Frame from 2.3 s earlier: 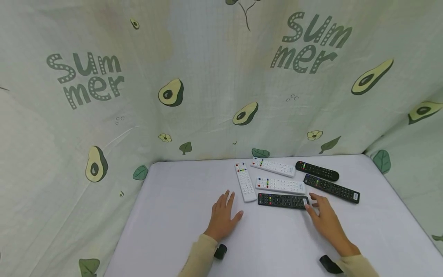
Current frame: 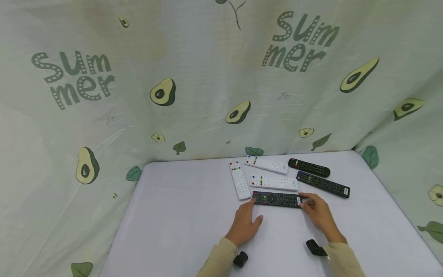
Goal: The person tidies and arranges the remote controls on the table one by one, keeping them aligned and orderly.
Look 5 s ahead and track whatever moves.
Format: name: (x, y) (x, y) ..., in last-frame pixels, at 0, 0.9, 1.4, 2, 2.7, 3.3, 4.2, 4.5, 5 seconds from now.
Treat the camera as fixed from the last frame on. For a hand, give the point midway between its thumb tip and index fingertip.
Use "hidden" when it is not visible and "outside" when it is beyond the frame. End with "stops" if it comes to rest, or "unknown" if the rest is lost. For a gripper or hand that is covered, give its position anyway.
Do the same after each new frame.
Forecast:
black remote control with white label: (278, 199) (279, 211) (274, 216) (260, 219) (238, 226) (224, 230) (205, 227) (198, 226) (192, 226)
left hand: (261, 211) (259, 214) (252, 213) (237, 208) (221, 205) (212, 206) (195, 202) (190, 200) (183, 200)
right hand: (305, 203) (308, 218) (301, 225) (282, 234) (256, 247) (237, 252) (213, 248) (206, 247) (198, 247)

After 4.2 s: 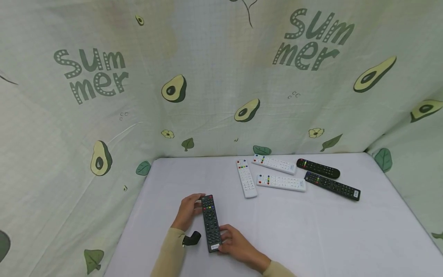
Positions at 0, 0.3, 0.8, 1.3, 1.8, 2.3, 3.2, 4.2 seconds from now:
black remote control with white label: (211, 222) (204, 221) (199, 220) (197, 219) stops
left hand: (202, 197) (197, 196) (191, 196) (191, 195) (192, 195) (193, 194) (217, 185) (235, 183)
right hand: (219, 243) (212, 242) (204, 241) (200, 242) (200, 242) (208, 237) (259, 196) (257, 194)

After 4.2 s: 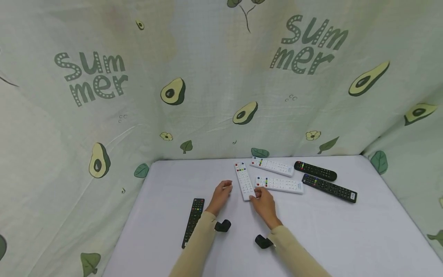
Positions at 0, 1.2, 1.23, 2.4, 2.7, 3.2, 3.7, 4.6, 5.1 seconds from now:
white remote control: (244, 182) (244, 192) (244, 192) (240, 204) (238, 211) (233, 219) (227, 225) (214, 228) (213, 227)
left hand: (233, 185) (232, 179) (231, 179) (227, 186) (225, 189) (222, 193) (218, 197) (211, 200) (211, 200)
right hand: (255, 197) (259, 208) (259, 208) (253, 222) (250, 231) (243, 241) (235, 249) (219, 246) (216, 245)

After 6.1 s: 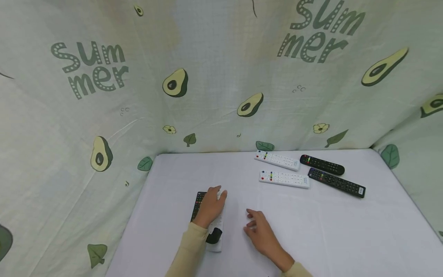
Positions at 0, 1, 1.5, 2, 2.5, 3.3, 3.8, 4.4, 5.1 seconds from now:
white remote control: (284, 178) (284, 178) (284, 179) (284, 179) (284, 184) (278, 190) (271, 201) (262, 211) (253, 221)
left hand: (224, 191) (255, 186) (259, 181) (264, 182) (264, 186) (253, 184) (248, 185) (244, 188) (242, 192)
right hand: (247, 223) (314, 188) (312, 183) (311, 183) (313, 188) (305, 200) (292, 216) (278, 231) (264, 245)

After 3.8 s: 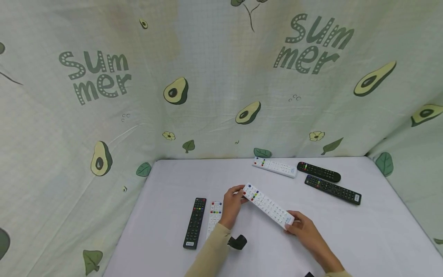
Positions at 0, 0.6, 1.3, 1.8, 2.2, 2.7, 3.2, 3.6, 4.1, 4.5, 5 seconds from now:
white remote control: (268, 206) (260, 217) (251, 227) (245, 231) (243, 231) (239, 231) (237, 231) (238, 230) (245, 237) stops
left hand: (245, 190) (242, 193) (240, 198) (236, 199) (234, 198) (232, 200) (235, 202) (239, 203) (241, 202) (249, 198) (259, 191)
right hand: (289, 222) (275, 237) (261, 251) (253, 254) (250, 252) (245, 250) (243, 250) (243, 249) (258, 233) (286, 212) (299, 186)

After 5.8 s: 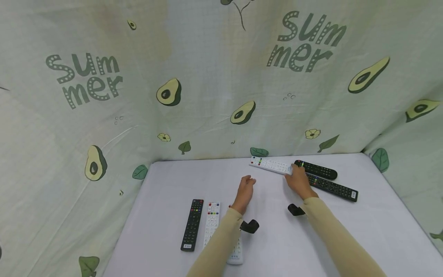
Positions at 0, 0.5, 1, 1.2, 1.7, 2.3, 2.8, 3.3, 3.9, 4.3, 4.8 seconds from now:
white remote control: (271, 165) (271, 166) (270, 168) (269, 170) (269, 174) (269, 183) (267, 198) (266, 213) (261, 225) (261, 229) (259, 231)
left hand: (255, 179) (250, 172) (246, 169) (246, 169) (247, 171) (243, 176) (245, 186) (246, 193) (247, 197) stops
right hand: (295, 171) (293, 169) (291, 172) (291, 173) (291, 177) (294, 191) (291, 210) (283, 232) (275, 247) (274, 251) (271, 252)

